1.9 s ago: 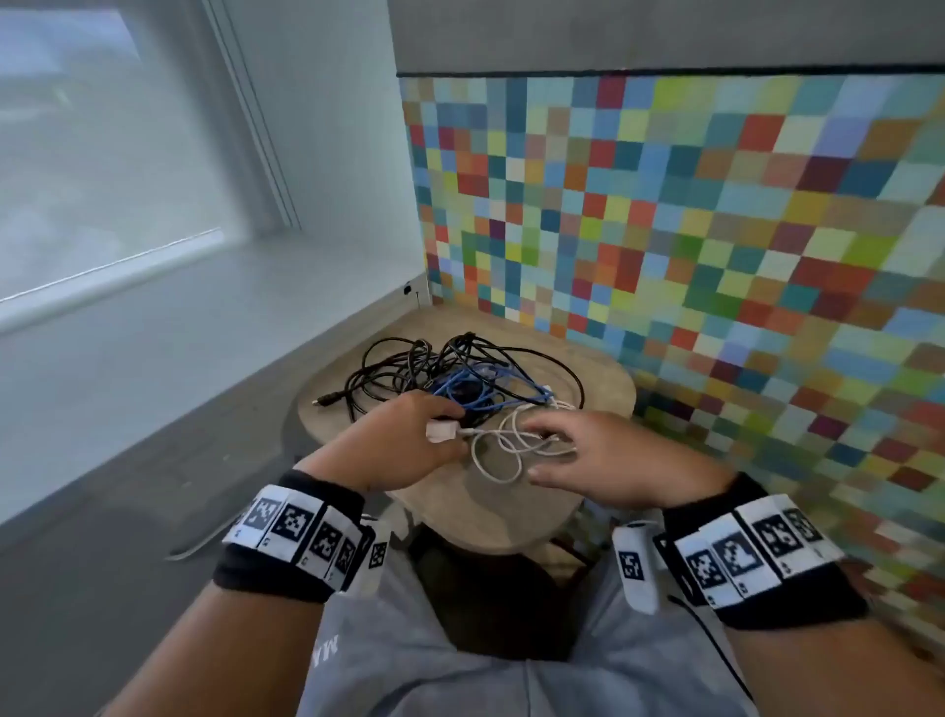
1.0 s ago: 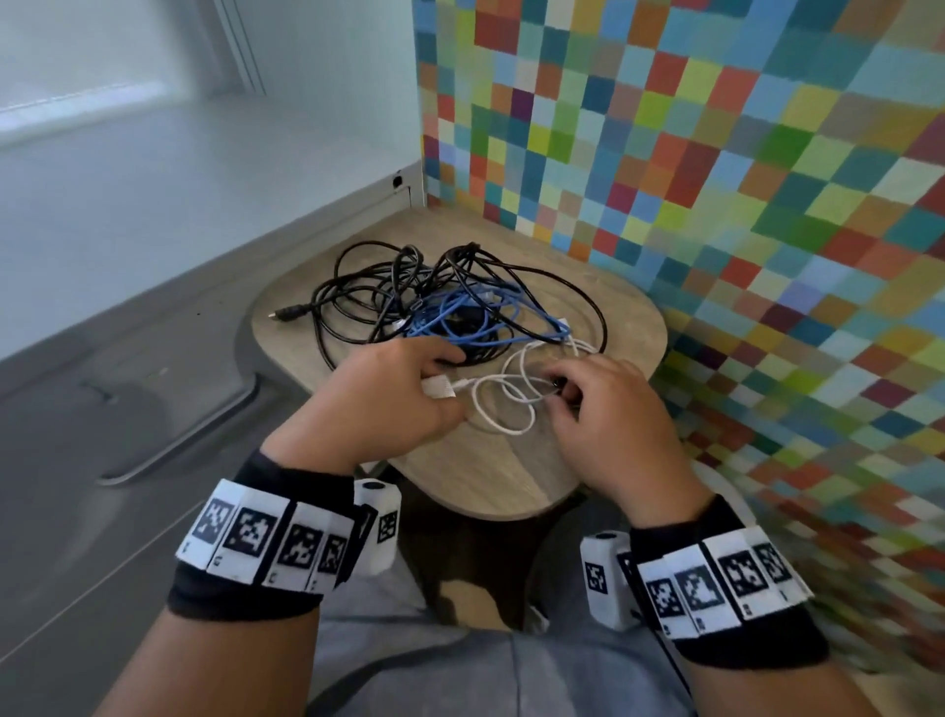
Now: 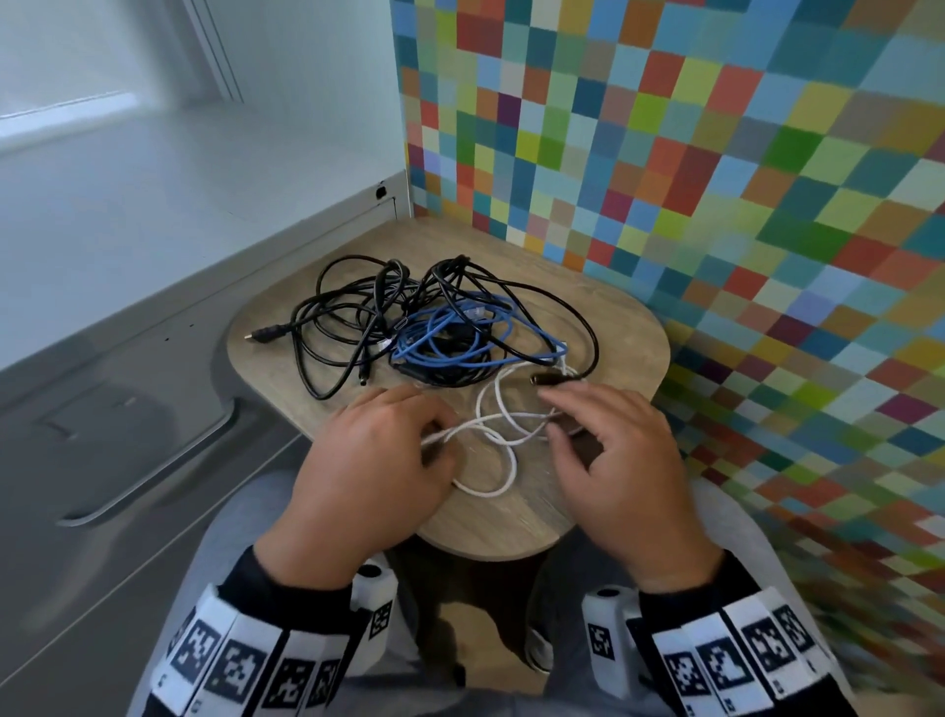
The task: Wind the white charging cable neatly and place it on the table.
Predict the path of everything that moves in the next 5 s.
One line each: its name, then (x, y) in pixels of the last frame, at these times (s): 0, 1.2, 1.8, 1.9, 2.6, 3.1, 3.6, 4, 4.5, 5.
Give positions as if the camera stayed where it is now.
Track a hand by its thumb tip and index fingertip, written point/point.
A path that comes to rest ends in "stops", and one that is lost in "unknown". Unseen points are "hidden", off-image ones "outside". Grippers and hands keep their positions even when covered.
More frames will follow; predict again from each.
white charging cable with plug adapter: (499, 427) (463, 414) (502, 375) (508, 366) (497, 384) (490, 384) (467, 380) (473, 399) (473, 381) (471, 385)
left hand: (456, 448)/(455, 436) (423, 387)/(453, 366) (455, 401)/(456, 372) (457, 398)/(457, 364) (508, 446)/(504, 433) (472, 404)/(475, 407) (427, 373)/(441, 384) (394, 407)/(445, 375) (433, 415)/(446, 345) (448, 430)/(444, 331)
right hand: (554, 429)/(543, 396) (515, 454)/(514, 444) (563, 421)/(606, 335) (566, 417)/(589, 339) (538, 428)/(559, 415) (527, 425)/(534, 438) (547, 442)/(559, 453) (564, 411)/(568, 369) (550, 423)/(560, 388) (530, 432)/(530, 422)

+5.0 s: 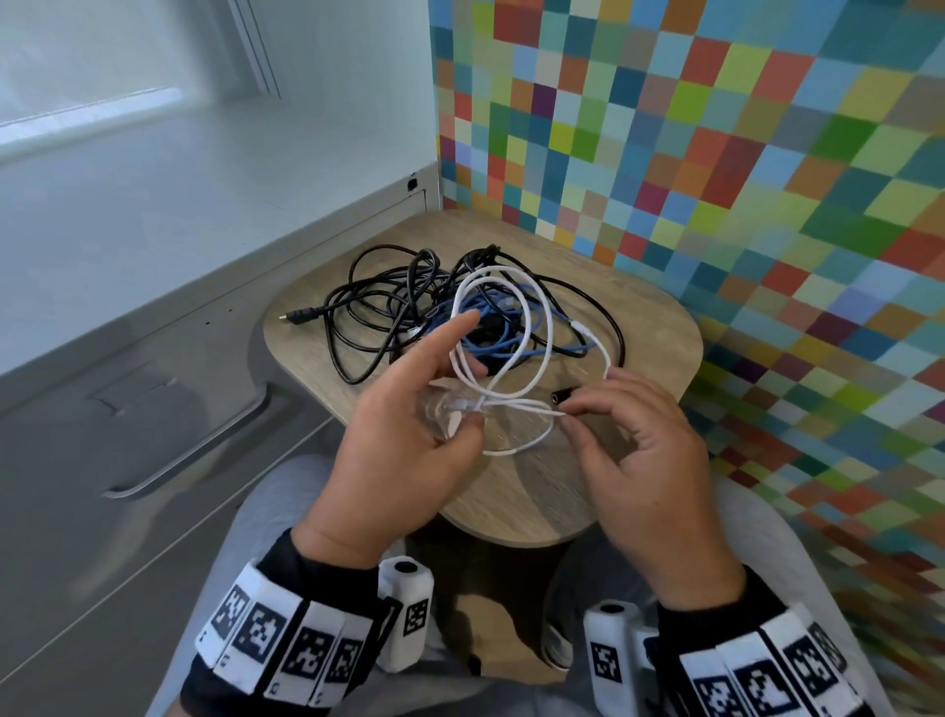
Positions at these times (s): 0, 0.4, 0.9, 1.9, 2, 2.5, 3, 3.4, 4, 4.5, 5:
white charging cable with plug adapter: (502, 373) (522, 370) (522, 371) (512, 378) (515, 376) (491, 368) (507, 403) (518, 389) (516, 403) (493, 386) (499, 396)
left hand: (479, 417)/(478, 318) (473, 402)/(452, 301) (500, 386)/(492, 387) (441, 375)/(402, 287) (447, 377)/(403, 289) (395, 340)/(379, 297) (415, 359)/(436, 322) (520, 401)/(497, 336) (453, 353)/(464, 400) (385, 333)/(411, 374) (412, 339)/(447, 373)
right hand: (560, 422)/(560, 412) (529, 446)/(550, 443) (531, 436)/(546, 373) (551, 429)/(547, 401) (557, 427)/(551, 399) (569, 426)/(555, 398) (580, 411)/(581, 359) (552, 420)/(568, 405) (556, 423)/(630, 325) (637, 393)/(682, 324) (575, 401)/(570, 328)

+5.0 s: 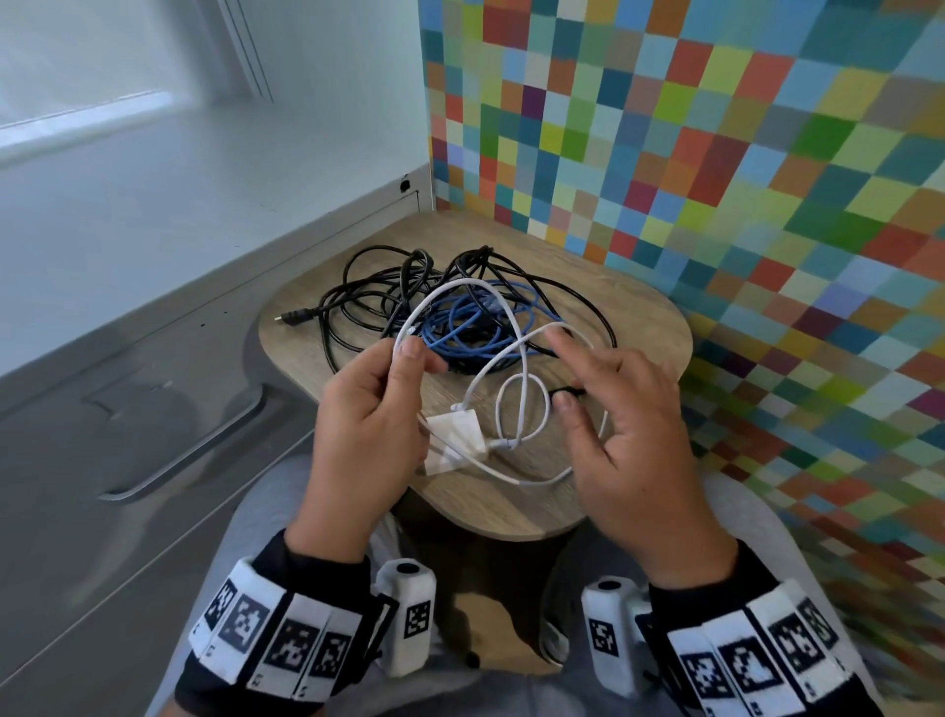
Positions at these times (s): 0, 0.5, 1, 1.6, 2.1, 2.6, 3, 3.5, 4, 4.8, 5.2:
white charging cable with plug adapter: (492, 392) (486, 392) (499, 396) (535, 358) (540, 367) (503, 333) (449, 321) (430, 326) (461, 264) (460, 288) (397, 321)
left hand: (405, 337)/(440, 370) (380, 337)/(417, 376) (329, 330)/(368, 362) (479, 393)/(478, 330) (480, 433)/(484, 415) (451, 368)/(427, 371) (324, 319)/(320, 340) (241, 324)/(244, 343) (449, 331)/(430, 322) (314, 349)/(325, 319) (278, 347)/(293, 356)
right hand: (566, 397)/(560, 325) (585, 374)/(572, 352) (686, 349)/(673, 335) (573, 386)/(581, 336) (558, 408)/(547, 378) (554, 396)/(578, 323) (635, 362)/(609, 344) (678, 346)/(656, 332) (543, 331)/(555, 227) (599, 210)/(579, 196) (541, 301)/(478, 289)

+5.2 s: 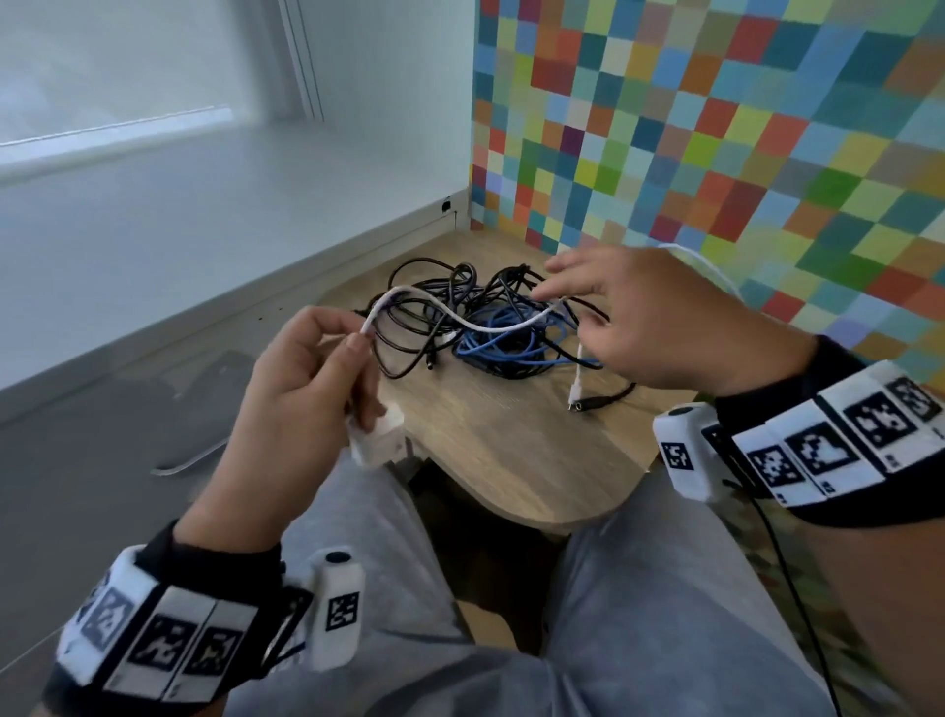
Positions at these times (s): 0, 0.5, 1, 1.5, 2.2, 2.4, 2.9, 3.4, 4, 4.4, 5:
white charging cable with plug adapter: (458, 321) (446, 273) (452, 254) (426, 228) (354, 183) (308, 147) (276, 89) (365, 166) (474, 163) (577, 131) (464, 189)
left hand: (356, 335)/(372, 343) (418, 276)/(441, 271) (416, 251)/(431, 264) (380, 231)/(395, 266) (283, 190)/(296, 213) (207, 151)/(223, 167) (197, 143)/(216, 155) (234, 131)/(269, 150) (393, 30)/(427, 58) outside (374, 203)/(411, 184)
right hand: (582, 313)/(526, 299) (457, 280)/(422, 233) (480, 265)/(481, 277) (455, 235)/(459, 260) (415, 213)/(393, 198) (401, 206)/(379, 185) (368, 99)/(378, 113) (459, 244)/(435, 237) (521, 269)/(486, 233) (604, 233)/(577, 218) (588, 300)/(557, 296)

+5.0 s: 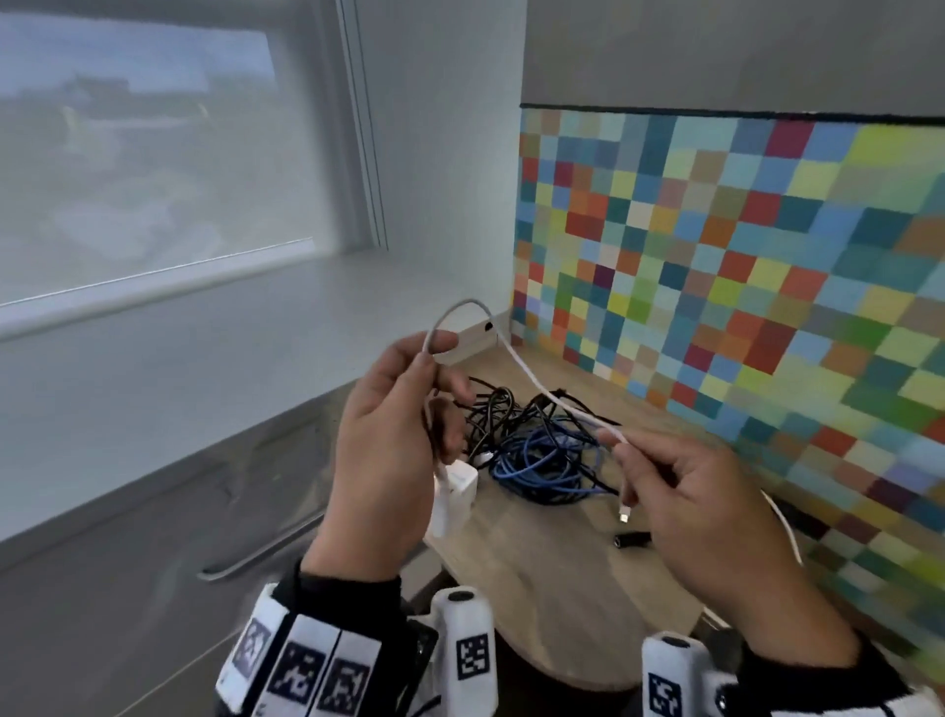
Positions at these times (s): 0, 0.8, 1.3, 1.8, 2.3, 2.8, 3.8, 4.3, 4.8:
white charging cable with plug adapter: (502, 347) (563, 506) (512, 450) (498, 455) (522, 449) (564, 472) (501, 420) (516, 437) (544, 466)
left hand: (424, 360)/(457, 345) (533, 489)/(530, 546) (457, 425)/(481, 461) (452, 425)/(485, 444) (472, 431)/(500, 472) (534, 466)/(543, 511) (421, 407)/(448, 435) (494, 432)/(527, 468) (540, 456)/(544, 500)
right hand: (618, 446)/(587, 440) (615, 502)/(618, 487) (607, 494)/(593, 477) (572, 494)/(565, 490) (574, 487)/(566, 482) (652, 388)/(629, 423) (651, 430)/(635, 408) (553, 495)/(522, 489) (575, 470)/(582, 472)

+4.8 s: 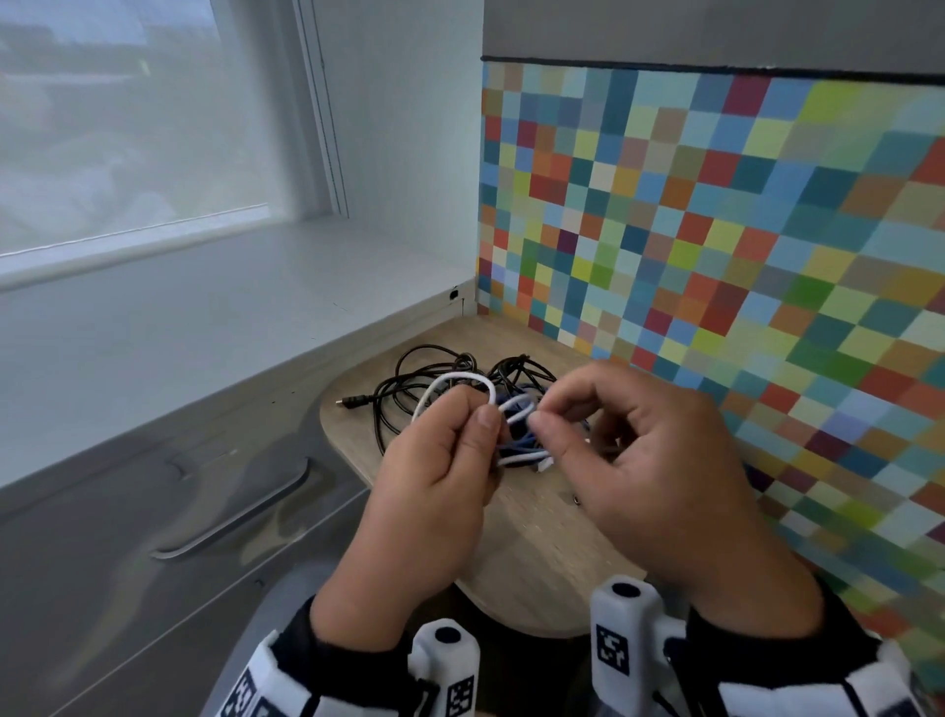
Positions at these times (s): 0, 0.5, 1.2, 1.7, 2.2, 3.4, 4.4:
white charging cable with plug adapter: (499, 421) (506, 461) (522, 452) (505, 459) (498, 438) (504, 426) (509, 436)
left hand: (496, 412)/(501, 455) (497, 427)/(515, 472) (511, 415)/(515, 461) (464, 385)/(465, 448) (405, 367)/(420, 422) (437, 379)/(438, 442) (449, 381)/(459, 434)
right hand: (529, 423)/(536, 425) (540, 427)/(501, 406) (541, 373)/(555, 424) (534, 387)/(527, 429) (601, 401)/(598, 385) (619, 354)/(615, 341) (524, 433)/(508, 438)

